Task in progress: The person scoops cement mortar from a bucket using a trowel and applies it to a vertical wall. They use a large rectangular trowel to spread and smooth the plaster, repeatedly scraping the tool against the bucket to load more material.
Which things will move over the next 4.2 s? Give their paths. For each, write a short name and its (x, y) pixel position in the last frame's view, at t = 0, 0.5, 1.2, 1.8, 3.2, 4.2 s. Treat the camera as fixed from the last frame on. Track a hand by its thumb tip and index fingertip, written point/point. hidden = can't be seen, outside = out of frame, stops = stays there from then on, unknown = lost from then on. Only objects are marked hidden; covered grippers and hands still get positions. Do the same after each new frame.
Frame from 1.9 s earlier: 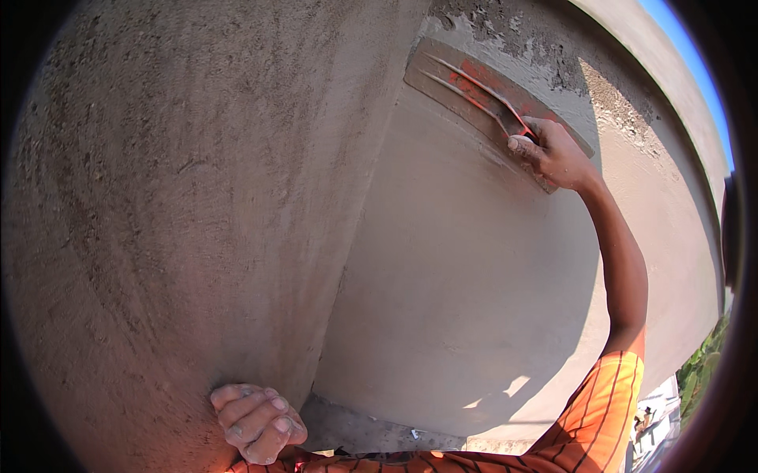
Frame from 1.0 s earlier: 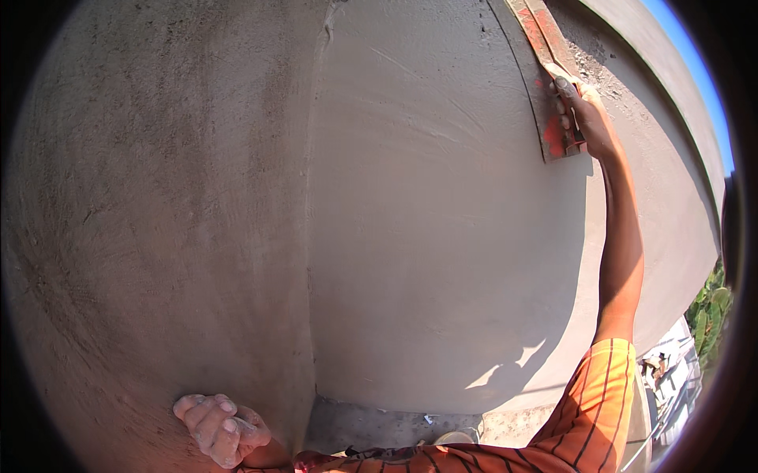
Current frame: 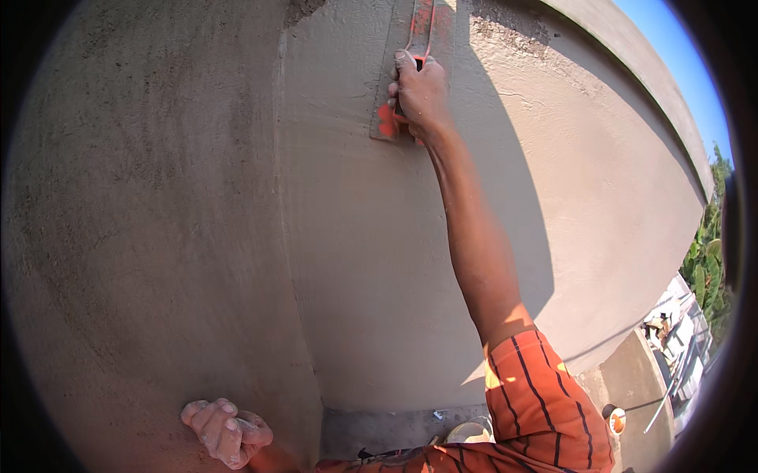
large rectangular trowel with red handle: (412, 61) (612, 168) (343, 113) (580, 140) (436, 28) (506, 132)
left hand: (227, 424)/(228, 420) (203, 393)/(203, 380) (225, 413)/(224, 404) (192, 386)/(192, 374) (233, 389)/(243, 382) (213, 391)/(216, 382)
right hand: (394, 55)/(393, 68) (624, 167)/(617, 166) (322, 134)/(338, 133) (590, 142)/(581, 146) (465, 45)/(440, 26) (529, 131)/(521, 108)

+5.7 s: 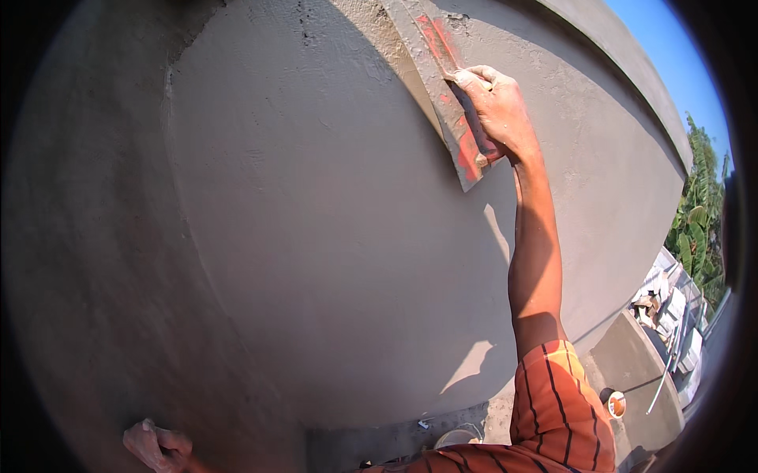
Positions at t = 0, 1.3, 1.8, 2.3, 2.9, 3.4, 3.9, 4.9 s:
large rectangular trowel with red handle: (448, 89) (395, 33) (528, 113) (324, 54) outside (377, 76) (501, 103) (367, 2)
left hand: (150, 429)/(143, 419) (164, 440)/(161, 430) (186, 464)/(181, 461) outside (205, 469)/(195, 472) (189, 466)/(184, 461) (181, 460)/(176, 458) outside
right hand: (483, 80)/(481, 80) (422, 33)/(424, 15) (541, 106)/(532, 116) (344, 37)/(355, 27) outside (411, 88)/(416, 65) (516, 103)/(509, 110) outside

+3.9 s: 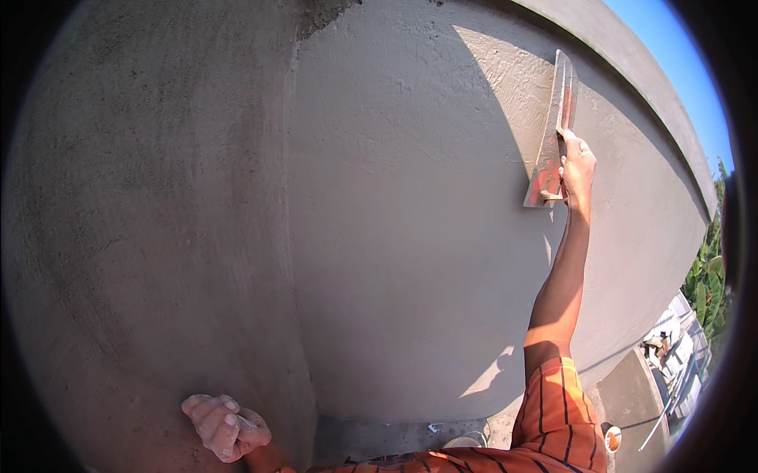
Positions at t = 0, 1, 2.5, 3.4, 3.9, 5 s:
large rectangular trowel with red handle: (553, 132) (464, 31) (526, 118) (427, 106) (535, 146) (412, 242)
left hand: (227, 420)/(229, 416) (292, 444)/(298, 442) (296, 429)/(303, 431) (309, 426)/(315, 429) (289, 430)/(298, 428) (310, 436)/(315, 437)
right hand: (566, 135)/(559, 139) (481, 27)/(480, 24) (516, 114)/(516, 121) (392, 122)/(400, 127) (521, 153)/(521, 159) (445, 267)/(447, 252)

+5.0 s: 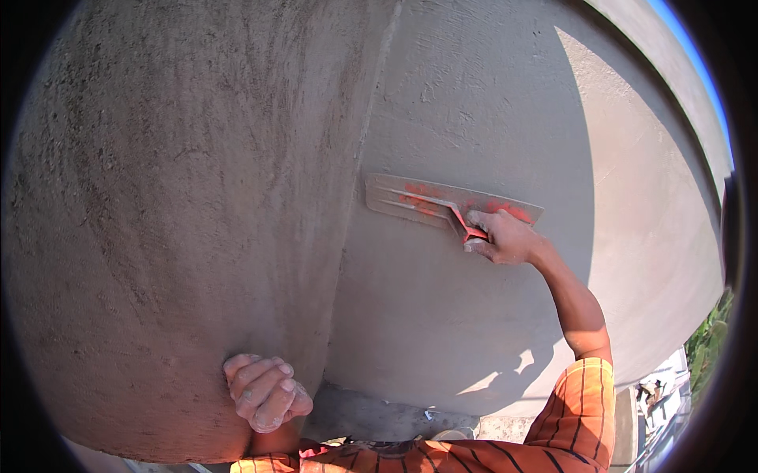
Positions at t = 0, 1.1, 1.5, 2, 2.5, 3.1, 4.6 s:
large rectangular trowel with red handle: (454, 206) (592, 164) (531, 370) (478, 472) outside (450, 466) outside
small wooden-handled trowel: hidden hidden (432, 459) (432, 459) (429, 455) (444, 449) (456, 446)
mortar bucket with rope handle: (450, 436) (450, 436) (450, 436) (450, 436) (450, 436) (450, 436) (461, 454)
left hand: (294, 378)/(297, 378) (280, 369)/(286, 357) (400, 376)/(405, 372) (406, 456)/(404, 454) (433, 465)/(425, 458) (437, 457)/(431, 453) (451, 450)/(451, 450)
right hand: (481, 239)/(487, 225) (602, 158)/(595, 155) (532, 383)/(532, 388) outside outside (442, 471)/(443, 472) outside

